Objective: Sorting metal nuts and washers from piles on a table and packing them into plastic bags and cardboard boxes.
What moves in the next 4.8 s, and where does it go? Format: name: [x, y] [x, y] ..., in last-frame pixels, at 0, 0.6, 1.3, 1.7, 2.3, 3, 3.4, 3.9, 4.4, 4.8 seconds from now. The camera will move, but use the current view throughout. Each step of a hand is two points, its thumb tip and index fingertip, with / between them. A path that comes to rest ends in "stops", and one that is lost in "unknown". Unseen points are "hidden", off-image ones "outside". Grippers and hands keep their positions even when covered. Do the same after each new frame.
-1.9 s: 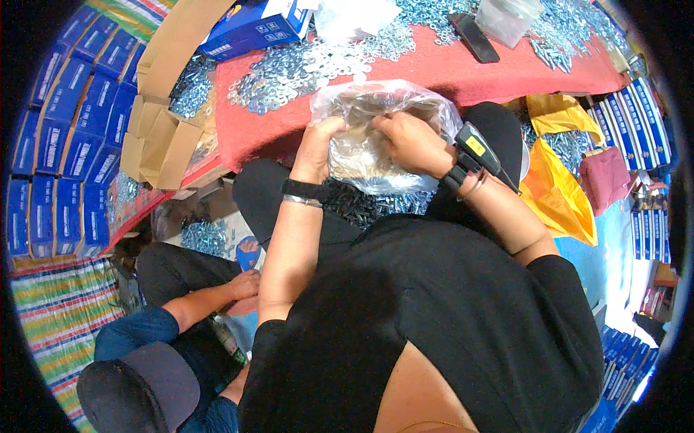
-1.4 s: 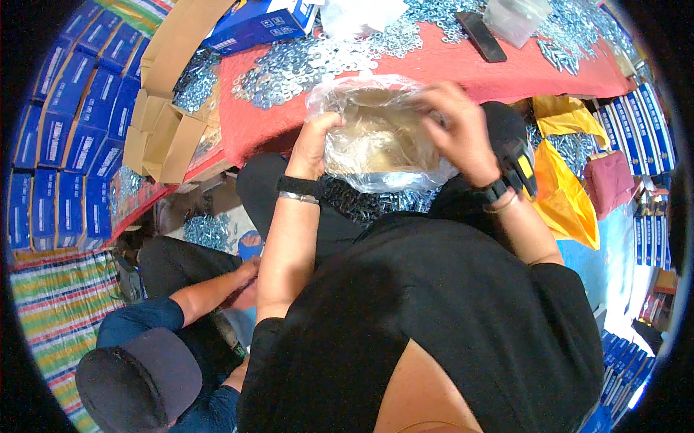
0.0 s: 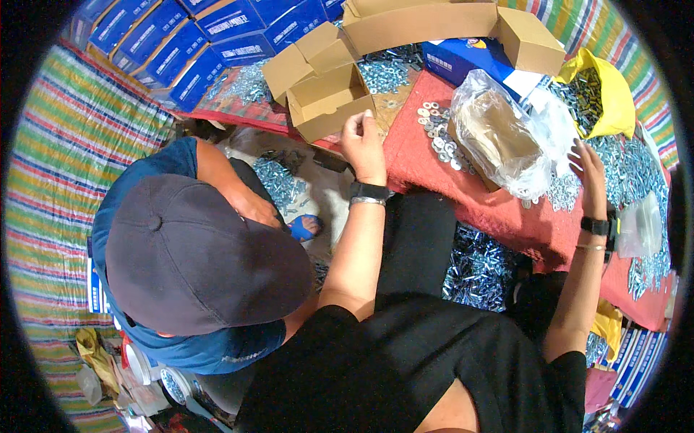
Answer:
bunch of translucent white plastic bags: [555, 124] [555, 124] [555, 124] [555, 124] [555, 138] [557, 160] [571, 163] [559, 163] [559, 167] [566, 167]
small metal fastener: hidden hidden [552, 291] [586, 193] hidden hidden hidden hidden hidden hidden
left hand: [367, 114]/[368, 116] [549, 255]/[553, 246] [484, 192]/[501, 171] [460, 109]/[452, 87] [526, 82]/[520, 74] [560, 132]/[564, 139] [576, 137]/[577, 138] [568, 127]/[568, 127] [564, 129]/[564, 131] [558, 123]/[558, 124]
right hand: [581, 146]/[574, 142] [575, 221]/[573, 217] [556, 291]/[552, 288] [590, 196]/[590, 193] [579, 136]/[580, 138] [572, 156]/[585, 135] [581, 137]/[579, 139] [579, 142]/[580, 141] [581, 149]/[578, 151] [593, 148]/[584, 142]

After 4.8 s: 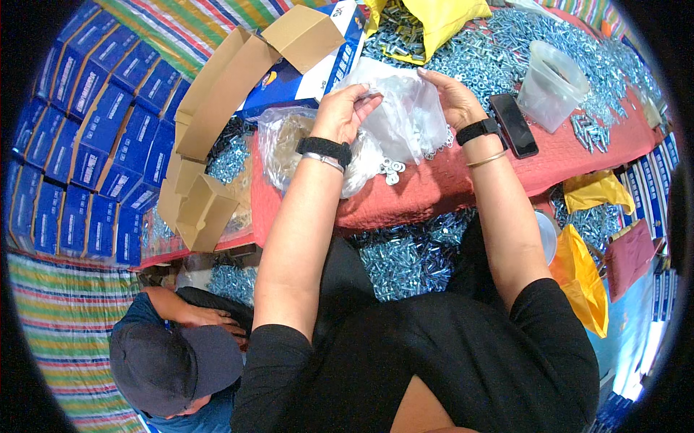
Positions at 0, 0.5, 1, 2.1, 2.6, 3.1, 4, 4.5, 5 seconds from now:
bunch of translucent white plastic bags: [403, 117] [358, 90] [382, 118] [392, 143] stops
single translucent plastic bag: hidden [417, 88] [445, 75] [417, 72] hidden hidden hidden hidden hidden
left hand: [365, 86]/[368, 86] [338, 83]/[340, 81] [368, 76]/[368, 77] [300, 76]/[314, 72] [193, 337]/[215, 297] [226, 342]/[234, 313] [232, 221]/[233, 219] [240, 207]/[232, 197] [286, 221]/[279, 219]
right hand: [422, 70]/[411, 73] [465, 56]/[447, 53] [478, 52]/[459, 45] [433, 46]/[431, 43] [515, 69]/[512, 59] [609, 275]/[603, 258] [525, 166]/[511, 165] [547, 159]/[546, 163] [547, 172]/[541, 172]

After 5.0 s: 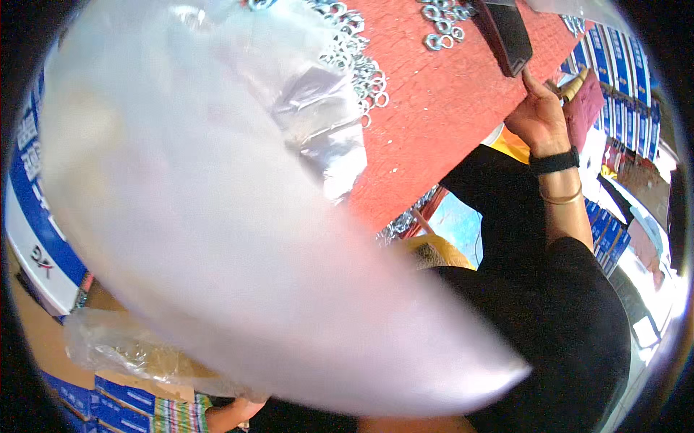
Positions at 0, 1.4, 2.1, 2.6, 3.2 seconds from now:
left hand: [206, 313]/[195, 309] [238, 291]/[222, 285] [233, 292]/[216, 288] [240, 286]/[221, 282] [260, 318]/[243, 309]
right hand: [529, 67]/[510, 56] [482, 84]/[492, 76] [496, 101]/[498, 87] [493, 90]/[497, 80] [490, 49]/[495, 44]

